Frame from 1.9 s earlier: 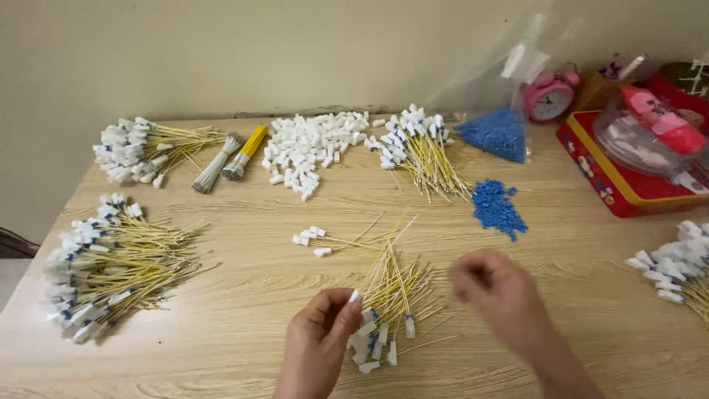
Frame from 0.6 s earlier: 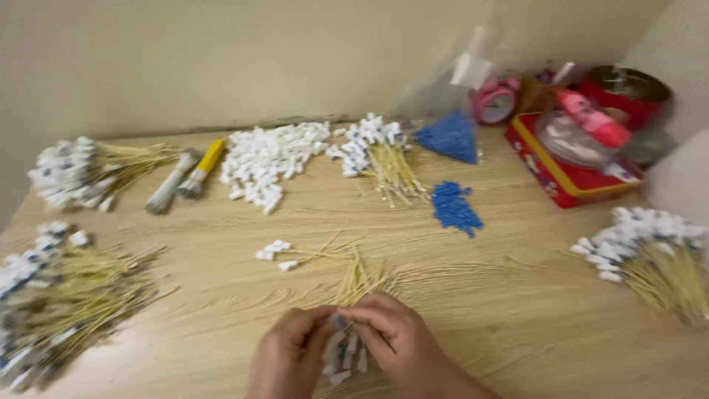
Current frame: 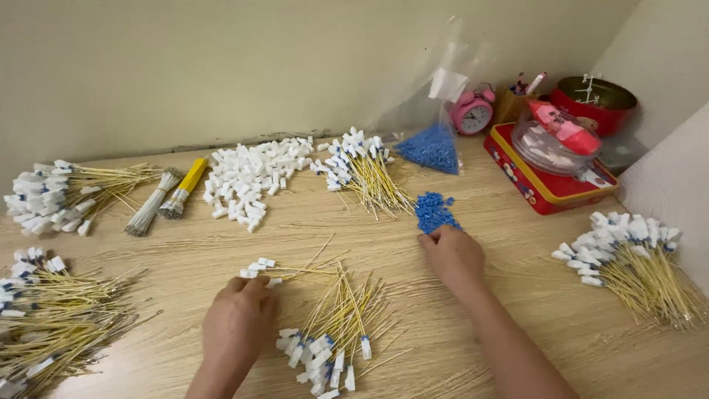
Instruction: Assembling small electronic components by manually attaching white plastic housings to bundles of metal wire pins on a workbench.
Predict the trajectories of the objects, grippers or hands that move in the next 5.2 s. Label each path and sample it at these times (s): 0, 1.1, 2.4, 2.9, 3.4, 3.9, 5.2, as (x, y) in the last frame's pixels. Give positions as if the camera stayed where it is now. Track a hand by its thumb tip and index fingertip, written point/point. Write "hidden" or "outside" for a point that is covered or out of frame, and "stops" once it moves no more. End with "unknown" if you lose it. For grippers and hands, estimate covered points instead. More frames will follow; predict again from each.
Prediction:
wire pair with white housing: (257, 267) (312, 305) (284, 341) hidden hidden hidden hidden
wire pair with white housing: (275, 282) (275, 282) (275, 282) (282, 268) (283, 293) (309, 322) (309, 322)
small blue clip: hidden hidden hidden hidden (344, 295) (329, 305) (318, 310)
left hand: (270, 298)/(265, 278) (301, 315)/(312, 302) (288, 329)/(282, 314) (283, 272)/(279, 264) (288, 297)/(290, 290) (313, 324)/(310, 311) (320, 327)/(319, 309)
right hand: (422, 238)/(435, 241) (321, 299)/(315, 294) (447, 251)/(453, 247) (450, 246)/(458, 248) (353, 296)/(345, 289) (338, 307)/(333, 302) (327, 314)/(318, 307)

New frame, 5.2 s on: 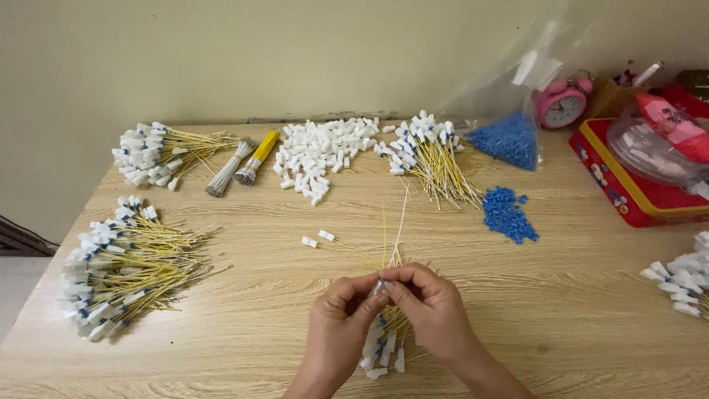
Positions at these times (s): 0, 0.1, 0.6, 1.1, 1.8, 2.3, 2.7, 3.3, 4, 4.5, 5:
wire pair with white housing: (379, 288) (380, 288) (377, 287) (347, 300) hidden hidden hidden hidden hidden hidden hidden
wire pair with white housing: (309, 242) (309, 242) (309, 242) (309, 242) hidden hidden (358, 280) stops
left hand: (383, 298)/(384, 281) (383, 298)/(383, 283) (377, 295)/(380, 281) (349, 306)/(353, 286) (311, 255)/(307, 241) (311, 268)/(312, 256) (357, 285)/(361, 279) (365, 290)/(370, 283) (367, 288)/(372, 282) (366, 285)/(371, 277) (360, 285)/(367, 278)
right hand: (391, 288)/(382, 279) (392, 289)/(382, 279) (387, 295)/(380, 275) (469, 252)/(472, 245) (519, 250)/(526, 243) (482, 262)/(482, 261) (385, 288)/(378, 279) (377, 278)/(372, 272) (378, 286)/(371, 277) (378, 289)/(368, 276) (381, 308)/(365, 280)

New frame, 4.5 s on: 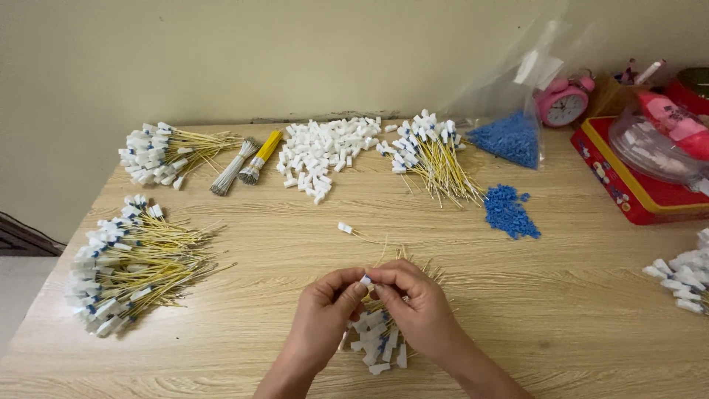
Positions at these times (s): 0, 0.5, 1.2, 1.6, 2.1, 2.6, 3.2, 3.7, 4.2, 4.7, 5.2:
wire pair with white housing: (346, 227) (346, 227) (362, 232) (368, 234) (344, 268) (404, 261) (449, 253) (410, 216) (388, 217) hidden hidden
small blue clip: hidden hidden hidden (522, 244) (499, 251) (447, 261) (428, 260) (412, 259) (392, 265) hidden hidden
bunch of yellow wires with white connectors: (380, 325) (380, 325) (380, 325) (380, 325) (380, 325) (380, 325) (380, 325) (380, 325) (380, 325) (394, 308) (382, 318)
left hand: (365, 284)/(370, 276) (359, 285)/(366, 277) (348, 247)/(356, 221) (344, 248)/(340, 238) (328, 292)/(322, 277) (383, 286)/(374, 267) (415, 288)/(412, 271) (411, 278)/(409, 262) (387, 277)/(389, 265) (358, 305)/(355, 276) (335, 303)/(330, 277)
right hand: (377, 288)/(367, 275) (380, 308)/(364, 280) (533, 244)/(523, 237) (525, 246)/(530, 242) (509, 249)/(498, 253) (461, 262)/(448, 256) (426, 281)/(420, 274) (419, 270)/(414, 258) (417, 272)/(405, 255) (430, 310)/(417, 309) (405, 354)/(379, 292)

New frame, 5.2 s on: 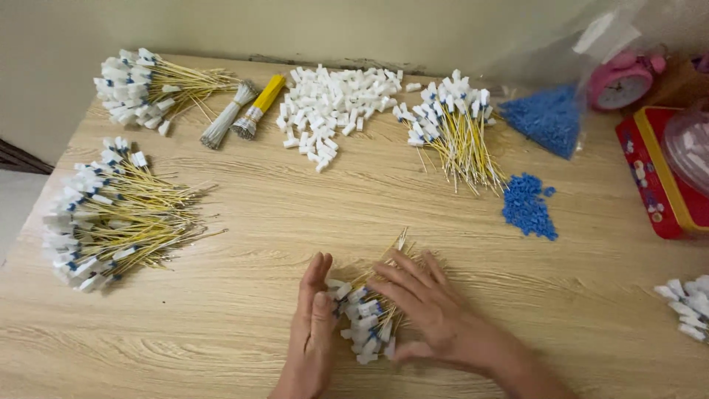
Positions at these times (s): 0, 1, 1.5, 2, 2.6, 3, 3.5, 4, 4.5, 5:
bunch of yellow wires with white connectors: (371, 308) (371, 283) (453, 113) (465, 101) (477, 115) stops
heap of white plastic housings: (335, 106) (335, 106) (335, 106) (335, 106) (335, 106) (335, 106) (335, 106) (329, 93) (327, 95) (320, 100)
right hand: (390, 348)/(372, 284) (396, 289)/(399, 279) (448, 131)/(460, 126) (445, 116)/(483, 92) (363, 295)/(367, 271) (445, 132)/(454, 133) (406, 96)/(417, 78) (365, 73)/(393, 59) (370, 55)/(398, 47) (335, 64)/(346, 61)

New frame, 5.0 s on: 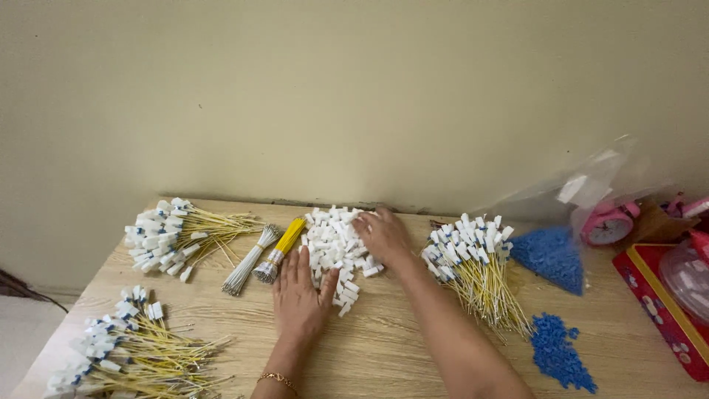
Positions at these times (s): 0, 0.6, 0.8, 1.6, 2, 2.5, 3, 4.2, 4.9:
heap of white plastic housings: (341, 255) (338, 307) (335, 355) outside outside outside stops
banded bundle of white wires: (250, 259) (250, 259) (250, 259) (250, 259) (258, 253) (262, 258) (389, 338) outside outside
left hand: (335, 270)/(300, 247) (336, 313)/(314, 281) (332, 365)/(308, 325) (288, 336)/(279, 311) (262, 284)/(261, 272) (241, 286)/(240, 281) outside/(377, 376) outside outside
right hand: (355, 221)/(363, 213) (336, 284)/(340, 265) (334, 332)/(337, 308) (352, 268)/(354, 256) (334, 343)/(326, 331) (396, 335)/(379, 328) (413, 382)/(394, 359) outside outside

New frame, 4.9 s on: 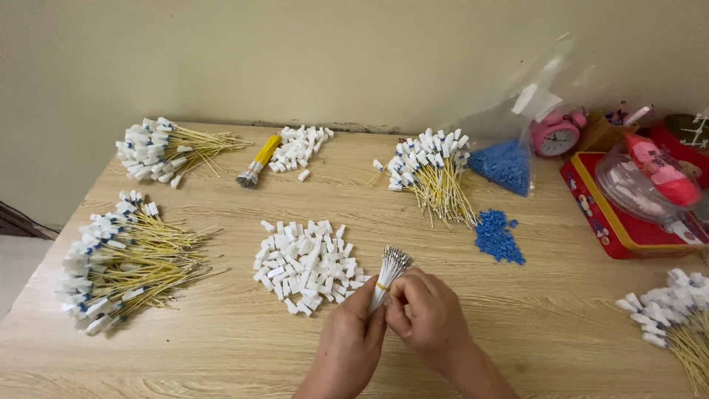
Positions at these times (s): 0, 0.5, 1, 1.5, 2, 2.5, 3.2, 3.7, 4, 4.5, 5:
banded bundle of white wires: (380, 292) (379, 288) (375, 287) (375, 304) (379, 297) (381, 306) (377, 296) (394, 299) (370, 301) (360, 294) (358, 286)
left hand: (381, 308)/(376, 275) (383, 309)/(376, 273) (379, 300)/(373, 268) (373, 293)/(390, 301) (386, 299)/(398, 305) (383, 300)/(395, 306) (382, 305)/(382, 278) (377, 317)/(381, 280) (368, 326)/(385, 299) (357, 292)/(365, 266) (361, 297)/(357, 265)
right hand: (388, 301)/(398, 295) (386, 293)/(394, 286) (387, 290)/(394, 283) (392, 294)/(395, 279) (390, 291)/(396, 286) (398, 301)/(402, 300) (401, 318)/(394, 302) (450, 264)/(425, 252) (432, 268)/(415, 264) (375, 298)/(375, 289) (424, 287)/(419, 294)

